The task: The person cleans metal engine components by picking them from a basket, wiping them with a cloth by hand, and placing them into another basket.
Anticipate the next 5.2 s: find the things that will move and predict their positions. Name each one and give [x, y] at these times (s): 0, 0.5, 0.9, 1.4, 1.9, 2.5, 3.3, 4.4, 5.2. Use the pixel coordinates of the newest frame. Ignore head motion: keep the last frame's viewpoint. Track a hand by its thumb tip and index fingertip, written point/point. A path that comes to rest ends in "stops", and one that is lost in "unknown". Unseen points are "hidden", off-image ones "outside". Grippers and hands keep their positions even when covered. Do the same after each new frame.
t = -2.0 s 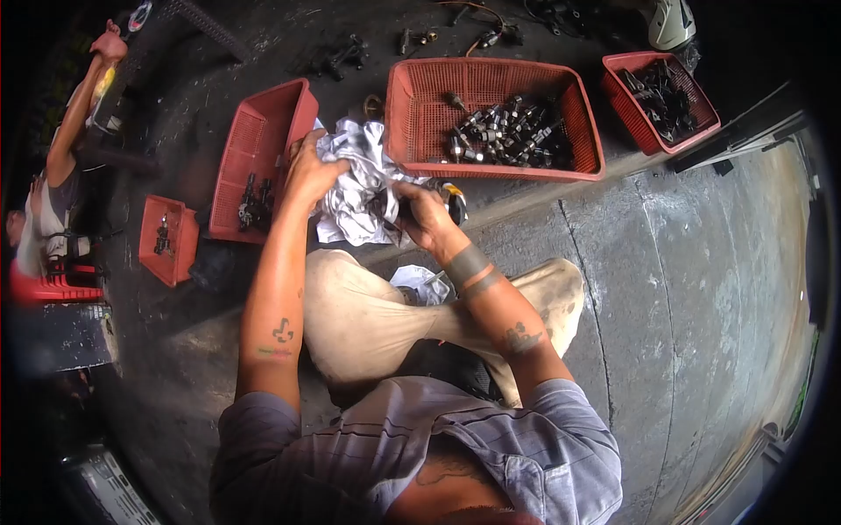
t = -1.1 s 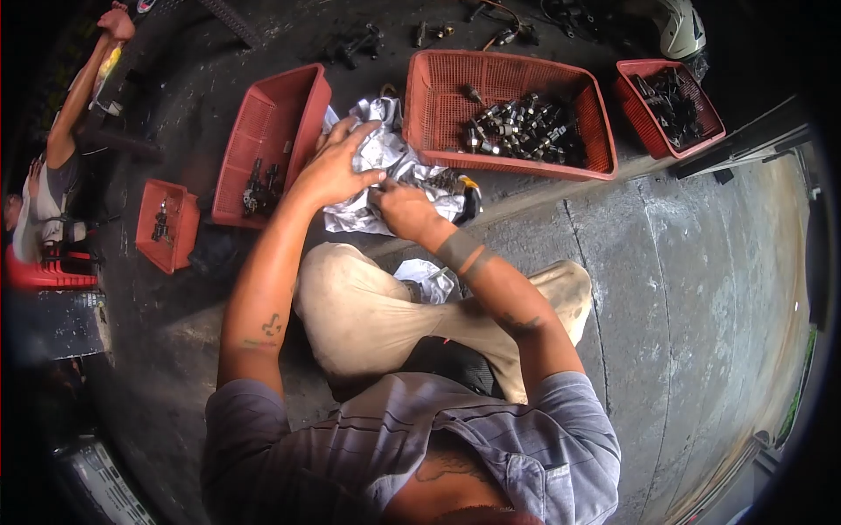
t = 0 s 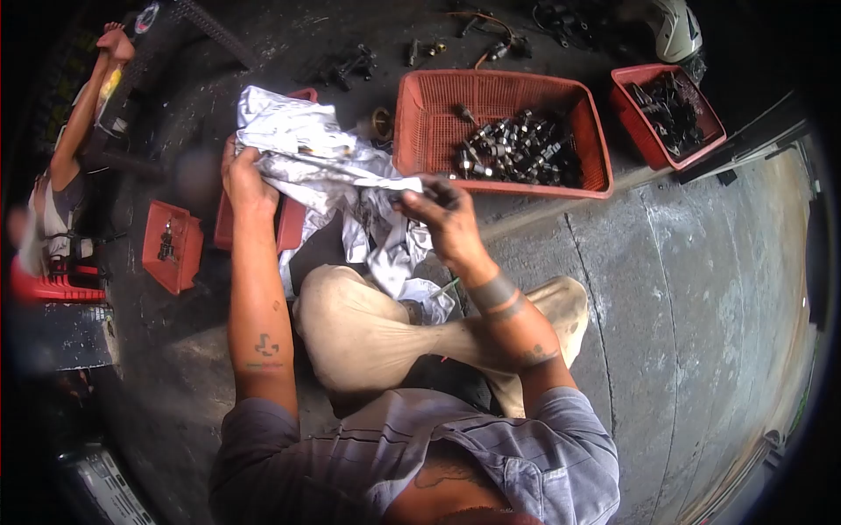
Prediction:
stained white cloth: [328, 171] [341, 177] [398, 194] [390, 199] [394, 204] [397, 214] [386, 207] [360, 206] [363, 206]
metal engine sensor: [431, 197] [462, 175] [466, 172] [441, 200] [433, 193] [422, 184] [403, 174] [267, 139] [285, 157]
left hand: [257, 148]/[249, 121] [271, 141]/[292, 125] [387, 176]/[387, 131] [378, 162]/[369, 154] [390, 171]/[369, 155] [395, 182]/[392, 167] [377, 156]/[375, 153] [275, 132]/[268, 126] [359, 162]/[363, 141]
right hand: [407, 193]/[409, 177] [458, 164]/[461, 146] [433, 176]/[435, 157] [418, 207]/[405, 187] [419, 196]/[422, 178] [418, 202]/[419, 170] [414, 197]/[410, 167] [491, 151]/[501, 142] [465, 88]/[462, 89]

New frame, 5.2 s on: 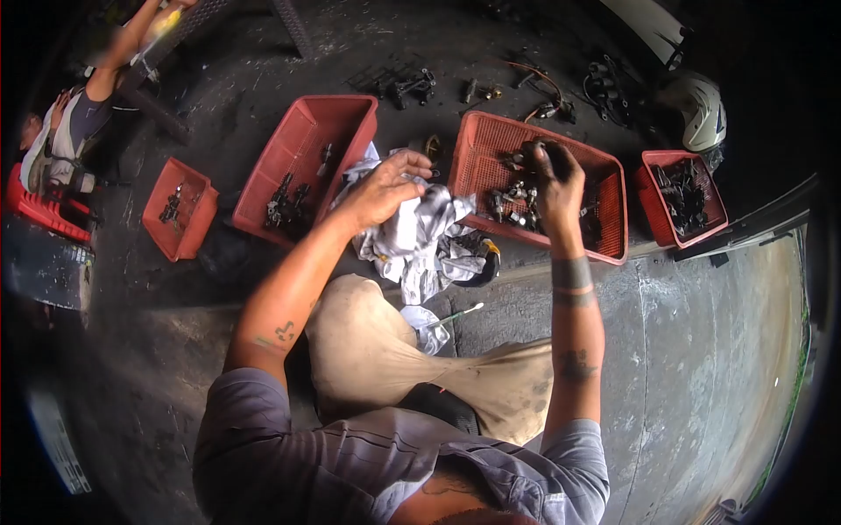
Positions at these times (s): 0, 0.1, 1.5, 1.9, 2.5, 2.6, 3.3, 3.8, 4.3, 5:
stained white cloth: [414, 226] [416, 235] [433, 199] [432, 197] [451, 206] [446, 208] [423, 218] [400, 227] [419, 220] [407, 173]
metal engine sensor: [528, 156] [504, 154] [486, 193] [481, 199] [497, 183] [482, 186] [476, 204] [435, 167] [333, 114] hidden
left hand: [423, 183]/[429, 164] [448, 202]/[442, 159] [428, 180]/[437, 166] [423, 173]/[428, 154] [447, 166]/[460, 154] [447, 173]/[457, 166] [430, 167]/[434, 172] [396, 176]/[375, 150] [344, 119]/[336, 103] [353, 139]/[358, 119]
right hand: [537, 145]/[530, 143] [523, 141]/[514, 140] [483, 190]/[487, 175] [480, 192]/[477, 182] [523, 206]/[529, 190] [510, 208]/[518, 187] [475, 200]/[494, 167] [446, 183]/[454, 169] [507, 158]/[520, 144] [525, 200]/[516, 181]

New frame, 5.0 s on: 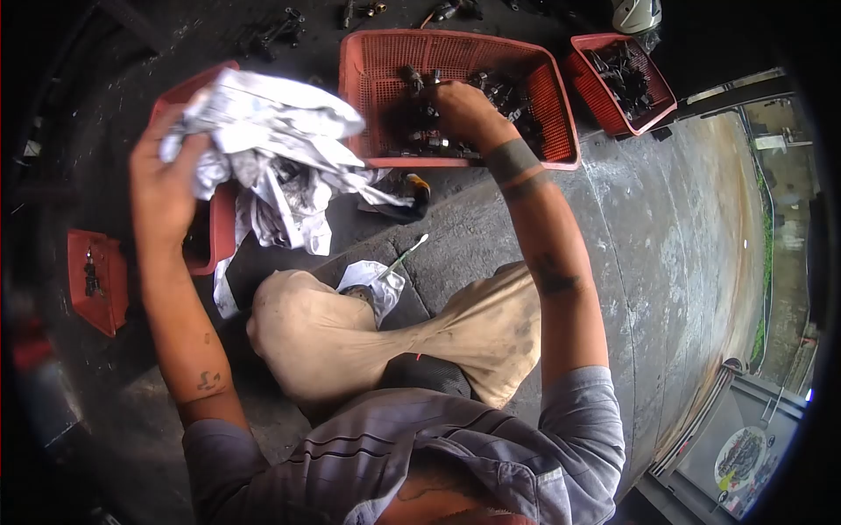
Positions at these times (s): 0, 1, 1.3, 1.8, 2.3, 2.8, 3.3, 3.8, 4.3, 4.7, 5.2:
stained white cloth: [276, 144] [297, 166] [319, 172] [345, 175] [326, 176] [389, 205] [345, 173] [337, 170] [327, 195] [348, 194] [357, 192]
metal engine sensor: hidden [342, 180] [344, 200] [366, 218] [403, 187] [412, 192] [416, 194] [390, 189] [375, 251] [449, 380] [342, 176]
left hand: [200, 130]/[200, 102] [263, 124]/[278, 118] [310, 147]/[310, 125] [355, 172]/[333, 128] [276, 163]/[284, 117] [412, 215]/[400, 129] [336, 170]/[378, 118] [370, 167]/[365, 126] [354, 143]/[389, 151] [254, 128]/[248, 92] [341, 186]/[338, 137]
right hand: [443, 116]/[426, 97] [338, 171]/[342, 158] [352, 212]/[343, 173] [386, 248]/[393, 193] [413, 225]/[432, 160] [434, 219]/[457, 166] [429, 224]/[447, 162] [400, 221]/[416, 179] [406, 269]/[408, 221] [478, 341]/[507, 325] [420, 201]/[443, 129]

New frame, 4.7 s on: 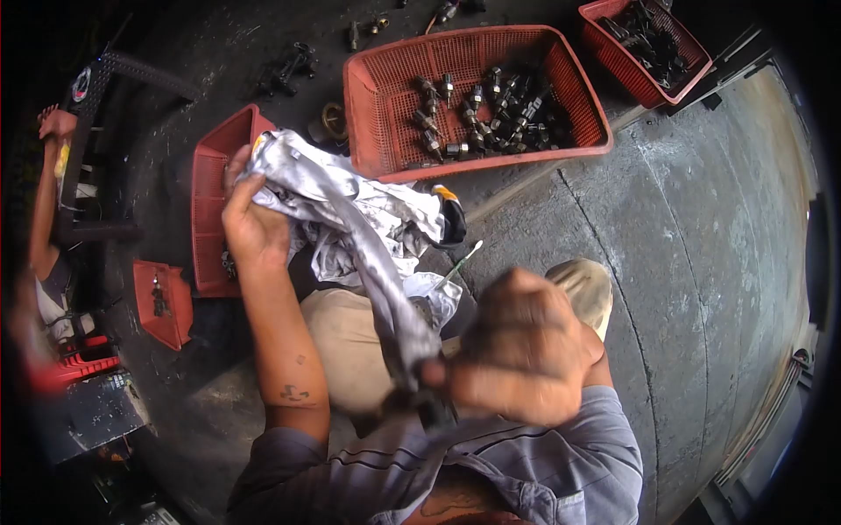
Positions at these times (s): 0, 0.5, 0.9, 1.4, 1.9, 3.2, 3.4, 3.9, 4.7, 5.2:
stained white cloth: [355, 217] [372, 212] [368, 206] [377, 204] [225, 188] [422, 206] [422, 223] [439, 230] [407, 191] [385, 222]
metal engine sensor: [431, 400] [334, 204] [220, 154] [238, 170] stops
metal engine sensor: hidden hidden hidden hidden [432, 63] hidden hidden hidden [503, 133] [471, 164]
left hand: [260, 171]/[252, 140] [325, 216]/[317, 171] [223, 142]/[213, 143] [358, 209]/[347, 185] [182, 182]/[199, 128] [354, 138]/[371, 133] [376, 147]/[395, 149] [385, 165]/[396, 168] [334, 144]/[340, 121] [384, 213]/[393, 125]
right hand: [424, 367]/[434, 355] [389, 221]/[394, 146] [425, 92]/[440, 80] [415, 84]/[432, 75] [409, 71]/[420, 62] [426, 204]/[427, 140] [438, 194]/[465, 142] [444, 165]/[455, 133] [521, 156]/[522, 120] [462, 179]/[484, 140]

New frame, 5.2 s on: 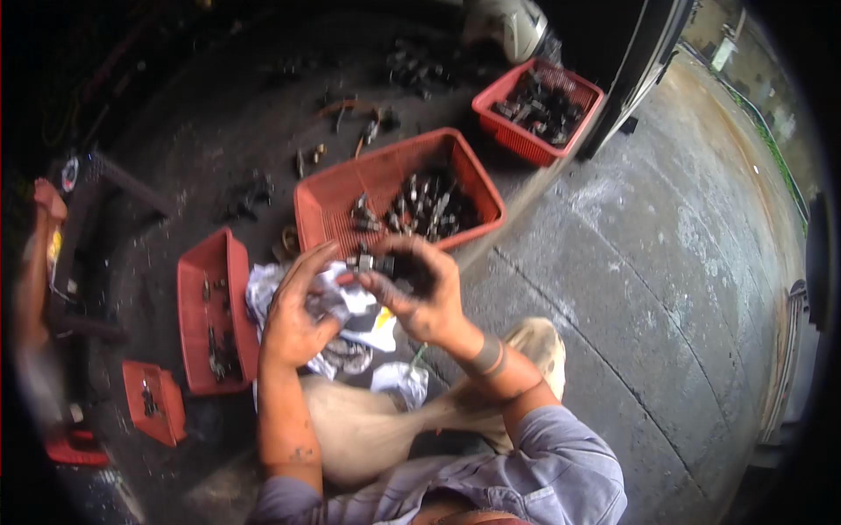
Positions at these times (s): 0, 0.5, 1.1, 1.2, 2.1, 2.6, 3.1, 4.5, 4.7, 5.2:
stained white cloth: [335, 315] [316, 305] [311, 318] [302, 315] [321, 312] [306, 310] [308, 307] [309, 320] [308, 318] [260, 311]
metal engine sensor: [372, 264] [369, 268] [353, 290] [356, 274] [354, 286] [350, 316] [377, 335] hidden hidden hidden
left hand: [329, 307]/[325, 246] [290, 295]/[292, 272] [325, 273]/[332, 283] [334, 274]/[338, 290] [313, 277]/[306, 279] [328, 331]/[310, 296] [336, 332]/[329, 310] [188, 265]/[199, 257] [206, 279]/[212, 271] [223, 293]/[196, 254]
right hand: [367, 274]/[378, 246] [356, 286]/[356, 258] [348, 298]/[349, 269] [345, 293]/[350, 262] [338, 297]/[338, 267] [342, 312]/[330, 298] [348, 334]/[339, 312] [383, 208]/[392, 199] [376, 222]/[383, 208] [375, 216]/[377, 207]

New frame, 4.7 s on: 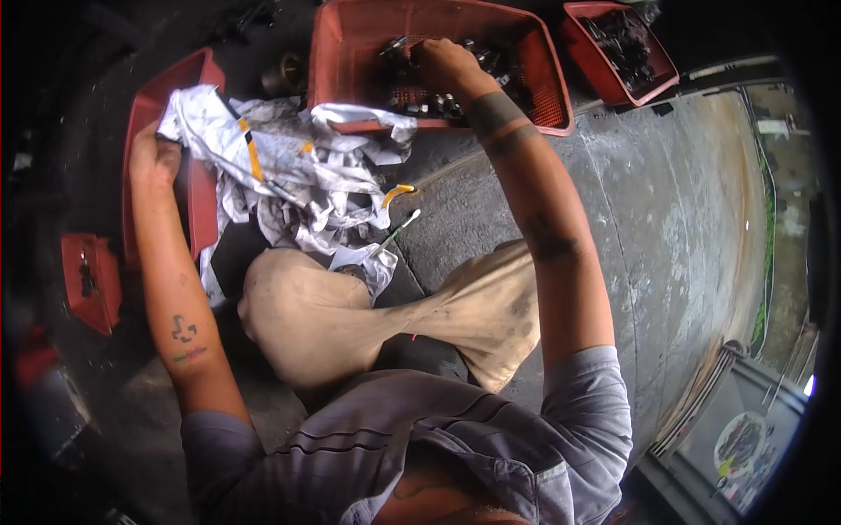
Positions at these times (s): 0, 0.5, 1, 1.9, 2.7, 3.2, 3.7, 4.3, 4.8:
stained white cloth: [282, 171] [250, 154] [224, 181] [282, 125] [347, 145] [347, 155] [369, 147] [375, 183] [274, 181]
metal engine sensor: hidden hidden [420, 30] [381, 62] [432, 132] [432, 154] [458, 139] [542, 172] [468, 100]
left hand: [164, 115]/[173, 104] [186, 118]/[157, 45] [196, 55]/[179, 56] [346, 79]/[352, 46] [350, 107]/[375, 92] [367, 145]/[381, 96] [378, 137]/[403, 94] [468, 193]/[502, 151] [401, 111]/[426, 51]
right hand: [410, 74]/[422, 62] [409, 68]/[414, 58] [408, 47]/[415, 33] [389, 66]/[386, 31] [425, 141]/[452, 113] [443, 190]/[479, 154] [499, 142]/[502, 124] [578, 185]/[558, 147] [475, 113]/[492, 87]

